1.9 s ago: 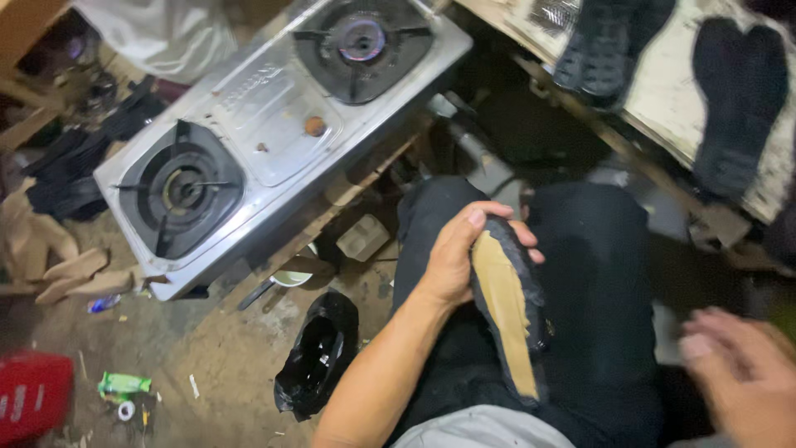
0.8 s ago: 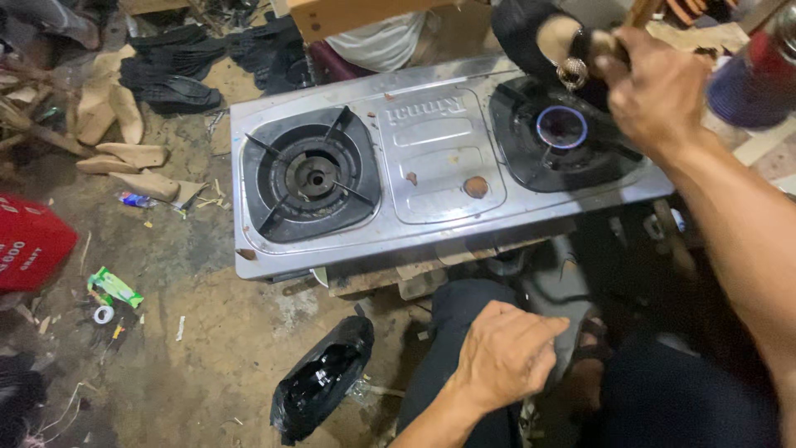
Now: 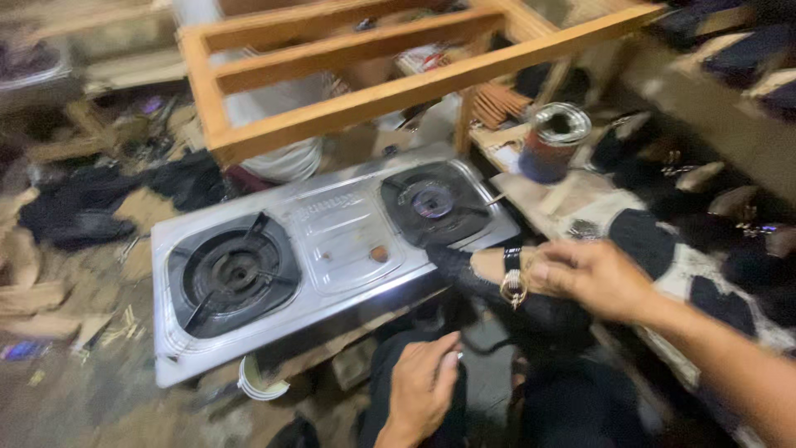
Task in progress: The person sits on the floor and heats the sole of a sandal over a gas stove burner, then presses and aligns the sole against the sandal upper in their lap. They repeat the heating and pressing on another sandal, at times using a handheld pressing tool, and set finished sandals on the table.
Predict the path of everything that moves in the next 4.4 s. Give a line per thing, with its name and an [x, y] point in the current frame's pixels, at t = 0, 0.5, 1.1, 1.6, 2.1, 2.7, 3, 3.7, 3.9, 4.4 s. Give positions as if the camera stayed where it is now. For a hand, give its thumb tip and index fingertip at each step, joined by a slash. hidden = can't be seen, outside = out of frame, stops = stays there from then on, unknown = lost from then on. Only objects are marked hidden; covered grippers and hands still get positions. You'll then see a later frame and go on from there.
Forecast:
black buckled shoe on a wooden last: [510, 284] outside outside outside outside stops
black rubber sole: [757, 383] [757, 383] [757, 383] [730, 301] [568, 437] [540, 305] [497, 203] [404, 168] [441, 173] [481, 185]
left hand: [452, 358]/[450, 337] outside outside outside [527, 420]/[535, 402] [520, 394]/[510, 358] [511, 378]/[515, 360] [504, 360]/[508, 349] [509, 364]/[513, 351] [529, 382]/[533, 366]
right hand: [541, 273]/[540, 258] outside [696, 363]/[706, 348] [703, 299]/[704, 272] outside/[617, 428] [564, 325]/[570, 312] [513, 219]/[524, 216] [414, 181]/[424, 177] [456, 186]/[462, 181] [484, 199]/[498, 193]

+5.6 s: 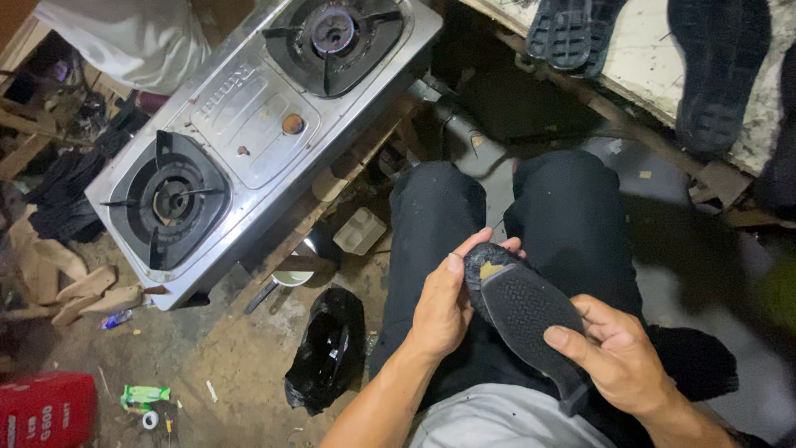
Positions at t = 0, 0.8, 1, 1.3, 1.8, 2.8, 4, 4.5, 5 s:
black buckled shoe on a wooden last: [507, 299] [520, 317] [509, 344] [481, 355] [467, 367] [477, 370] [497, 327] [496, 326] [477, 347]
black rubber sole: [535, 326] [524, 336] [505, 353] [490, 366] [476, 384] [496, 383] [496, 282] [497, 319] [484, 343]
left hand: [452, 255]/[490, 232] [471, 296]/[477, 259] [457, 315]/[464, 276] [450, 333]/[454, 307] [433, 356]/[430, 345] [486, 381]/[477, 352] [507, 270]/[499, 200] [509, 308]/[495, 251] [487, 356]/[470, 286]
right hand: [556, 336]/[547, 327] [538, 346]/[538, 339] [519, 364]/[526, 363] [498, 378]/[501, 366] [494, 402]/[495, 389] [500, 379]/[519, 377] [531, 273]/[532, 247] [525, 325]/[530, 298] [503, 354]/[505, 330]

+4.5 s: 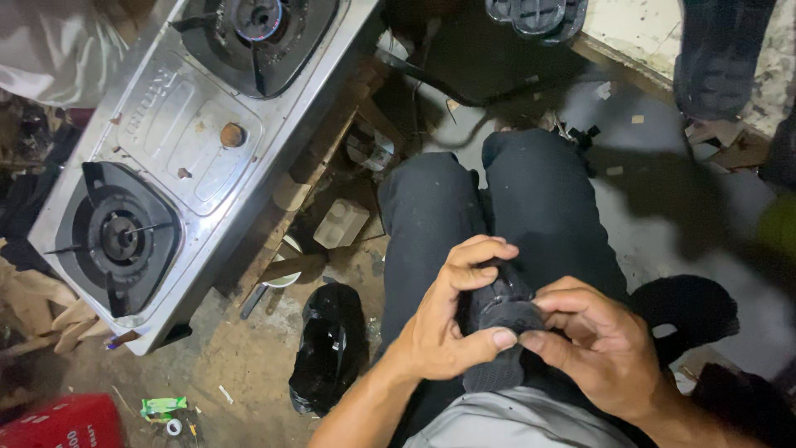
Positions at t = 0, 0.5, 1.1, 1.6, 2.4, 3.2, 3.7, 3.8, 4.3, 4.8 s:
black buckled shoe on a wooden last: [500, 305] [479, 365] [431, 383] [418, 389] [433, 390] [456, 398] [477, 401] [481, 404] [479, 408] [469, 389]
black rubber sole: [500, 348] [488, 388] [427, 418] [422, 417] [440, 419] [475, 409] [490, 421] [494, 423] [494, 426] [480, 409]
left hand: [512, 341]/[490, 280] [493, 409]/[465, 332] [438, 425]/[415, 385] [402, 420]/[381, 395] [406, 421]/[384, 402] [466, 444]/[457, 364] [478, 437]/[478, 374] [479, 443]/[482, 378] [479, 441]/[482, 376] [468, 423]/[468, 356]
right hand: [531, 342]/[534, 312] [511, 389]/[511, 365] [456, 420]/[451, 398] [444, 416]/[441, 396] [465, 417]/[482, 398] [492, 413]/[488, 371] [515, 422]/[518, 397] [516, 425]/[523, 404] [507, 432]/[499, 391] [496, 411]/[489, 353]

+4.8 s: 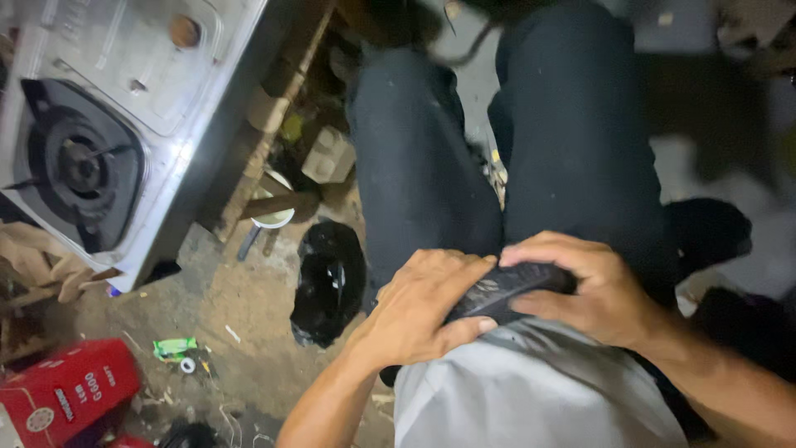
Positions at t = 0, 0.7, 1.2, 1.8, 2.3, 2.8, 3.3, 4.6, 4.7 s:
black buckled shoe on a wooden last: [488, 291] [497, 233] [471, 262] [481, 288] [521, 288] [517, 273] [525, 256] [554, 296] [556, 293]
black rubber sole: [500, 310] [475, 261] [448, 268] [495, 271] [551, 283] [550, 274] [555, 255] [573, 296] [577, 292]
metal hammer with white handle: hidden hidden hidden outside [692, 288] [647, 283] [645, 225] [769, 359] [784, 327]
left hand: [487, 324]/[487, 256] [472, 211]/[419, 123] [398, 215]/[408, 124] [420, 183]/[445, 154] [492, 163]/[502, 157] [513, 158]/[517, 154] [532, 155]/[522, 149] [582, 333]/[577, 246] [584, 330]/[586, 242]
right hand: [517, 312]/[509, 254] [524, 285]/[542, 217] [519, 288]/[504, 236] outside [657, 297]/[640, 251] [579, 271]/[581, 246] [573, 220]/[567, 208] [640, 347]/[626, 297] [646, 340]/[630, 292]

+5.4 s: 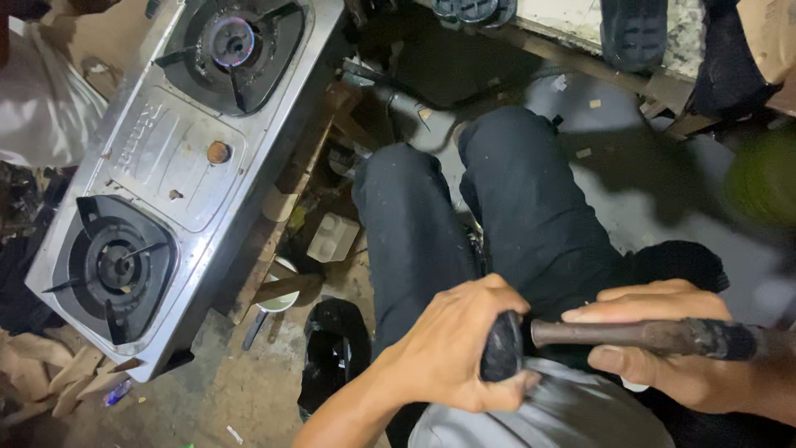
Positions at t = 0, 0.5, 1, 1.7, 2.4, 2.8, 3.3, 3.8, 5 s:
black buckled shoe on a wooden last: [501, 348] [476, 321] [467, 301] [465, 296] [542, 305] [493, 270] [476, 246] [478, 254] [511, 301]
black rubber sole: [519, 345] [504, 318] [496, 298] [491, 297] [507, 275] [517, 260] [501, 242] [505, 249] [534, 293]
metal hammer with white handle: [678, 337] [634, 246] [600, 233] [593, 264] [610, 269] [598, 380] [605, 388] [609, 314] [625, 281]
left hand: [531, 384]/[515, 309] [523, 296]/[514, 234] [513, 263]/[501, 220] [512, 272]/[499, 228] [584, 348]/[553, 219] [454, 282]/[507, 268] [461, 253]/[514, 264] [469, 276]/[500, 267] [487, 242]/[478, 212]
right hand: [594, 359]/[570, 320] [567, 264]/[550, 241] [545, 244]/[528, 241] [533, 264]/[525, 247] [555, 273]/[542, 236] [556, 364]/[581, 307] [553, 368]/[543, 330] [550, 313]/[547, 290] [583, 293]/[556, 285]

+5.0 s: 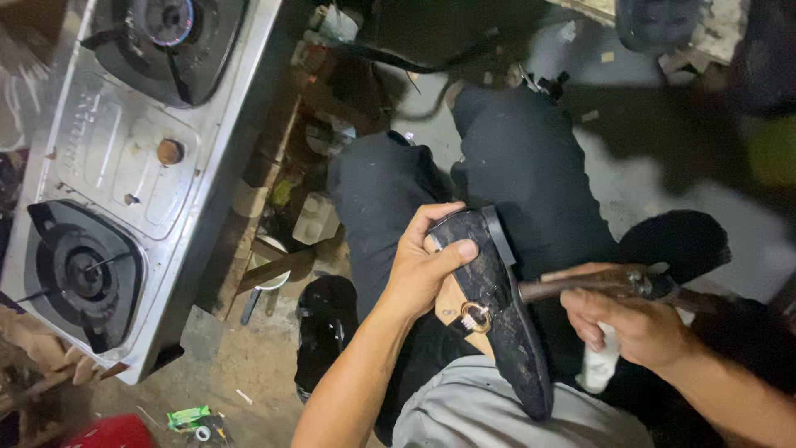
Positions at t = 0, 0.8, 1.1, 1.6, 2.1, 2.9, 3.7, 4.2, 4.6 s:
black buckled shoe on a wooden last: [495, 309] [481, 296] [481, 293] [480, 291] [447, 268] [472, 384] [457, 273] [475, 258] [473, 271]
black rubber sole: [520, 301] [511, 290] [512, 290] [509, 284] [482, 265] [508, 384] [485, 266] [504, 256] [498, 266]
metal hammer with white handle: [622, 286] [615, 270] [608, 246] [614, 245] [627, 265] [663, 371] [516, 393] [629, 363] [644, 313]
left hand: [471, 244]/[462, 206] [467, 235]/[457, 219] [481, 235]/[466, 221] [481, 245]/[467, 226] [460, 275]/[442, 222] [492, 429]/[476, 373] [427, 287]/[487, 282] [468, 288]/[482, 259] [460, 294]/[491, 282]
right hand: [575, 297]/[546, 285] [563, 280]/[536, 270] [533, 263]/[521, 260] [534, 251]/[524, 242] [558, 274]/[533, 244] [580, 394]/[545, 349] [504, 417]/[481, 359] [556, 349]/[552, 324] [569, 315]/[554, 292]

